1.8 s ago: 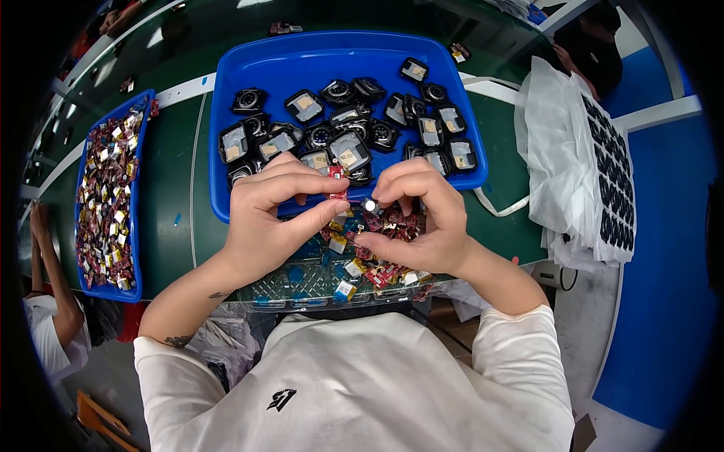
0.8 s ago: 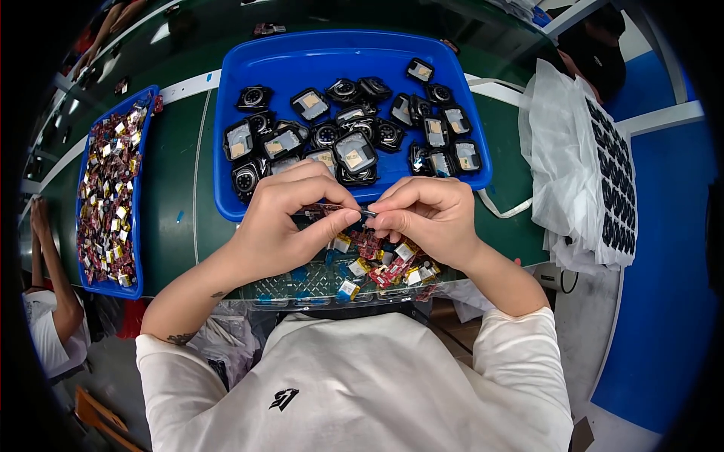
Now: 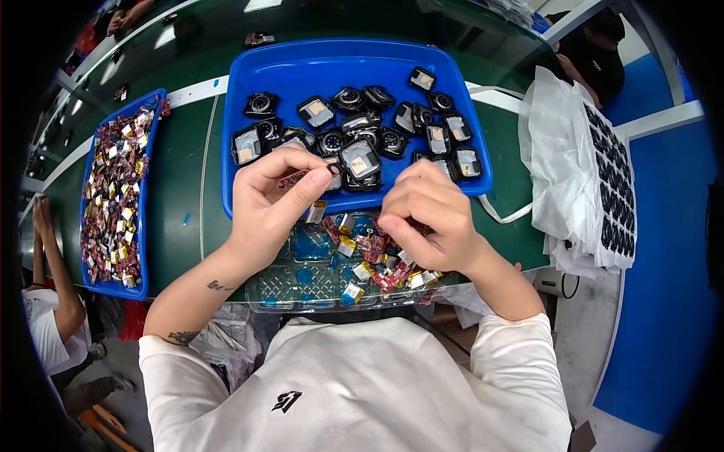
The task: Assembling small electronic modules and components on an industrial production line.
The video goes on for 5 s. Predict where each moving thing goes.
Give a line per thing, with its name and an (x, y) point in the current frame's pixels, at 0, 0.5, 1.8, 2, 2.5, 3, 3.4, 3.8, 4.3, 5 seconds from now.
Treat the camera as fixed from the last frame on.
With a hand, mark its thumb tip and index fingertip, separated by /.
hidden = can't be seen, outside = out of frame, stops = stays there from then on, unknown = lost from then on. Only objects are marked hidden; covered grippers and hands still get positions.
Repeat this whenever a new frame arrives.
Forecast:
red circuit board with battery: (295, 179) (308, 194) (344, 210) (353, 206) (367, 216) (371, 221) (374, 221) (370, 212) (451, 58) (461, 59)
black smartwatch case: (360, 159) (372, 175) (372, 203) (377, 201) (387, 210) (386, 212) (383, 214) (384, 209) (455, 66) (464, 57)
left hand: (327, 180)/(329, 174) (340, 197)/(338, 194) (354, 214)/(355, 201) (356, 215)/(360, 194) (354, 231)/(353, 223) (359, 238)/(359, 228) (356, 224)/(341, 219) (356, 217)/(339, 216) (316, 166)/(297, 192) (329, 168)/(331, 168)
right hand: (381, 237)/(385, 232) (389, 188)/(394, 176) (377, 203)/(370, 189) (389, 195)/(385, 182) (384, 205)/(389, 194) (384, 212)/(392, 204) (373, 227)/(386, 211) (376, 218)/(391, 205) (459, 63)/(457, 52) (461, 45)/(462, 39)

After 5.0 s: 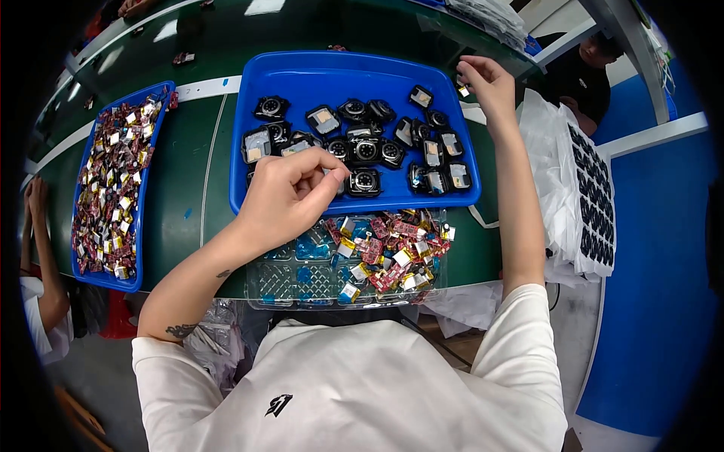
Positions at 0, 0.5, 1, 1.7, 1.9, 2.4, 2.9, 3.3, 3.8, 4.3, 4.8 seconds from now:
red circuit board with battery: (462, 82) (322, 41) stops
black smartwatch case: (464, 81) (325, 43) stops
red circuit board with battery: hidden hidden (360, 202) (360, 206) (363, 189) (331, 196) (321, 195) (326, 205) (299, 170) (299, 169) (304, 173)
left hand: (337, 175)/(338, 175) (335, 181)/(337, 180) (350, 205)/(353, 188) (353, 216)/(361, 199) (348, 205)/(351, 188) (347, 203)/(347, 194) (347, 204)/(345, 198) (349, 212)/(346, 206) (322, 172)/(323, 171) (322, 169)/(322, 168) (330, 175)/(327, 172)
right hand: (461, 69)/(462, 64) (345, 244)/(361, 234) (372, 208)/(370, 205) (373, 202)/(365, 197) (378, 191)/(366, 179) (375, 201)/(371, 190) (369, 208)/(367, 205) (367, 211)/(369, 209) (356, 231)/(360, 218) (346, 196)/(354, 161) (356, 184)/(361, 168)

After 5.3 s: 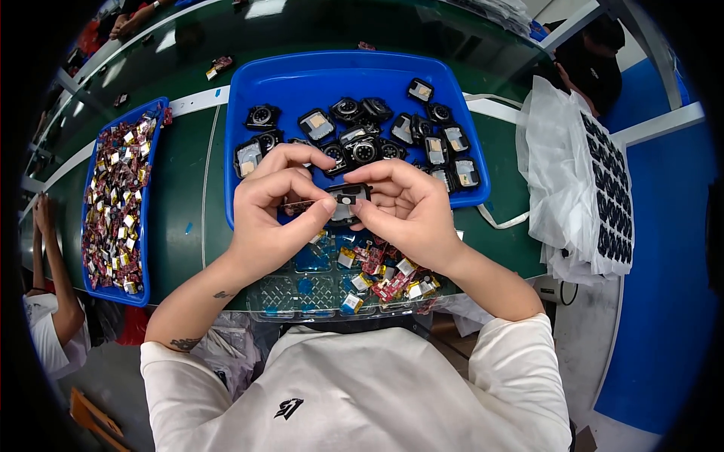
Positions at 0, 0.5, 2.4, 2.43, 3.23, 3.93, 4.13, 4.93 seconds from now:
red circuit board with battery: (301, 203) (302, 203) (357, 207) (357, 205) (448, 32) (397, 30) stops
black smartwatch case: (347, 202) (344, 201) (366, 197) (367, 196) (454, 37) (401, 33) stops
black watch case with circuit board: hidden hidden (519, 84) (519, 84) hidden hidden (492, 76) (517, 80)
left hand: (329, 203)/(324, 202) (331, 202)/(326, 199) (343, 201)/(331, 196) (342, 201)/(330, 196) (351, 208)/(347, 198) (341, 210)/(336, 209) (346, 207)/(340, 206) (344, 199)/(336, 211)
right hand: (354, 207)/(350, 179) (349, 208)/(348, 184) (362, 208)/(373, 190) (361, 209)/(370, 188) (452, 44)/(453, 36) (464, 60)/(489, 55) (481, 77)/(501, 66) (414, 105)/(415, 93)

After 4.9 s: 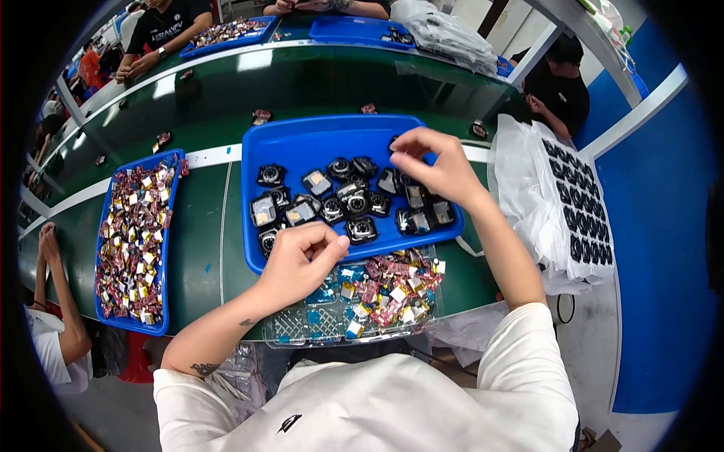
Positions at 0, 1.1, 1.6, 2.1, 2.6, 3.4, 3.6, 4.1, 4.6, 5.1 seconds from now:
red circuit board with battery: hidden (361, 250) (355, 260) (346, 258) (351, 253) (330, 261) (330, 260) (331, 262) (325, 253) (322, 247)
left hand: (345, 242)/(339, 253) (351, 272)/(337, 256) (352, 270)/(352, 231) (347, 258)/(352, 227) (342, 259)/(343, 243) (350, 269)/(348, 261) (351, 271)/(348, 263) (351, 273)/(349, 269) (346, 261)/(343, 259) (344, 252)/(341, 253)
right hand: (397, 160)/(397, 149) (365, 260)/(356, 232) (363, 263)/(359, 243) (364, 276)/(366, 245) (364, 259)/(371, 254) (364, 264)/(363, 261) (366, 260)/(362, 263) (369, 256)/(366, 257) (364, 218)/(369, 182) (379, 240)/(381, 225)

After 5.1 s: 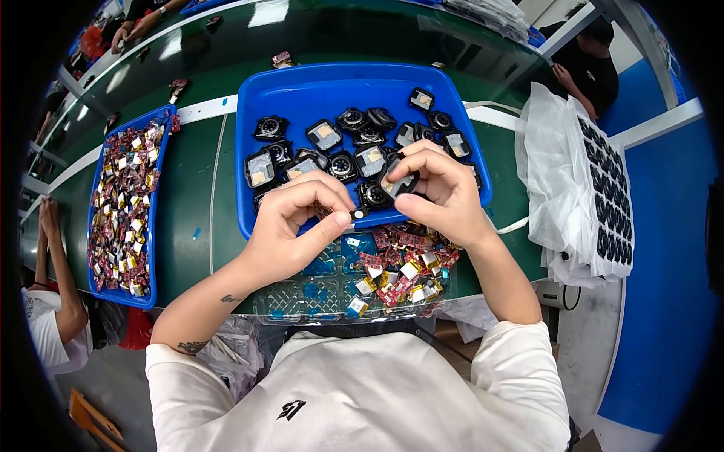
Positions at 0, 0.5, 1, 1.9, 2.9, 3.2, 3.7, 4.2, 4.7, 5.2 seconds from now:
red circuit board with battery: (324, 211) (331, 218) (330, 217) (340, 212) (372, 224) (368, 214) (426, 99) (492, 91) (460, 91) (460, 91)
black smartwatch case: (399, 179) (369, 215) (366, 223) (377, 207) (390, 215) (381, 212) (431, 103) (494, 91) (461, 90) (461, 90)
red circuit board with battery: hidden hidden hidden hidden hidden hidden hidden hidden (373, 263) (368, 243)
left hand: (348, 218)/(346, 218) (350, 227)/(344, 224) (351, 224)/(347, 222) (351, 218)/(350, 204) (359, 232)/(355, 230) (356, 223)/(355, 217) (357, 221)/(341, 216) (358, 205)/(346, 223) (354, 198)/(348, 224) (359, 240)/(362, 235)
right hand: (391, 206)/(396, 188) (375, 216)/(365, 198) (369, 231)/(355, 206) (384, 205)/(376, 187) (384, 215)/(389, 204) (374, 222)/(383, 204) (439, 100)/(436, 90) (485, 81)/(495, 82) (380, 264)/(385, 250) (379, 250)/(385, 243)

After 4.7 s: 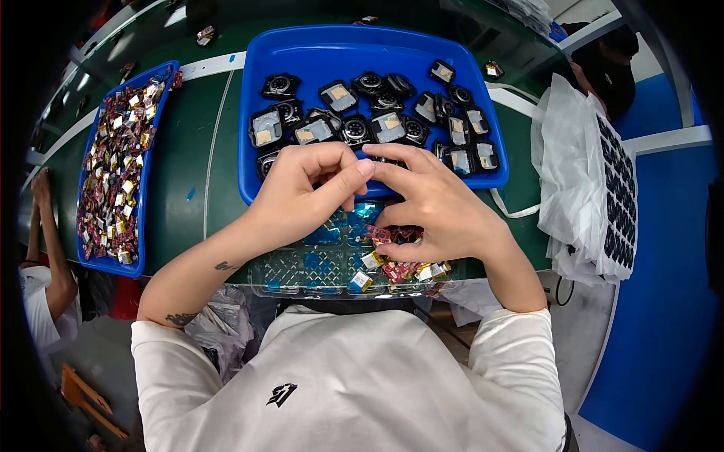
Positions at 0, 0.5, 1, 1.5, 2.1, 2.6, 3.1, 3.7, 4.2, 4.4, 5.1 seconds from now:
red circuit board with battery: (381, 235) (379, 213) (378, 187) (354, 205) (347, 190) (341, 190) (332, 170) (334, 169) (328, 170) (336, 180) (336, 183)
black smartwatch case: (387, 127) (387, 127) (387, 127) (387, 127) (387, 127) (387, 127) (387, 127) (430, 152) (405, 170) (385, 176) (381, 183)
left hand: (370, 162)/(359, 191) (370, 208)/(373, 204) (367, 203)/(356, 189) (367, 211)/(361, 199) (372, 203)/(370, 189) (372, 199)/(371, 190) (364, 183)/(363, 175) (362, 174)/(363, 168) (361, 178)/(359, 171) (365, 186)/(363, 180) (364, 184)/(360, 181)
right hand: (388, 237)/(395, 222) (390, 221)/(397, 214) (400, 198)/(398, 185) (393, 199)/(402, 190) (389, 198)/(391, 186) (396, 203)/(397, 201) (390, 225)/(392, 215) (405, 160)/(412, 147) (413, 158)/(413, 125) (397, 180)/(390, 149) (385, 188)/(387, 166)

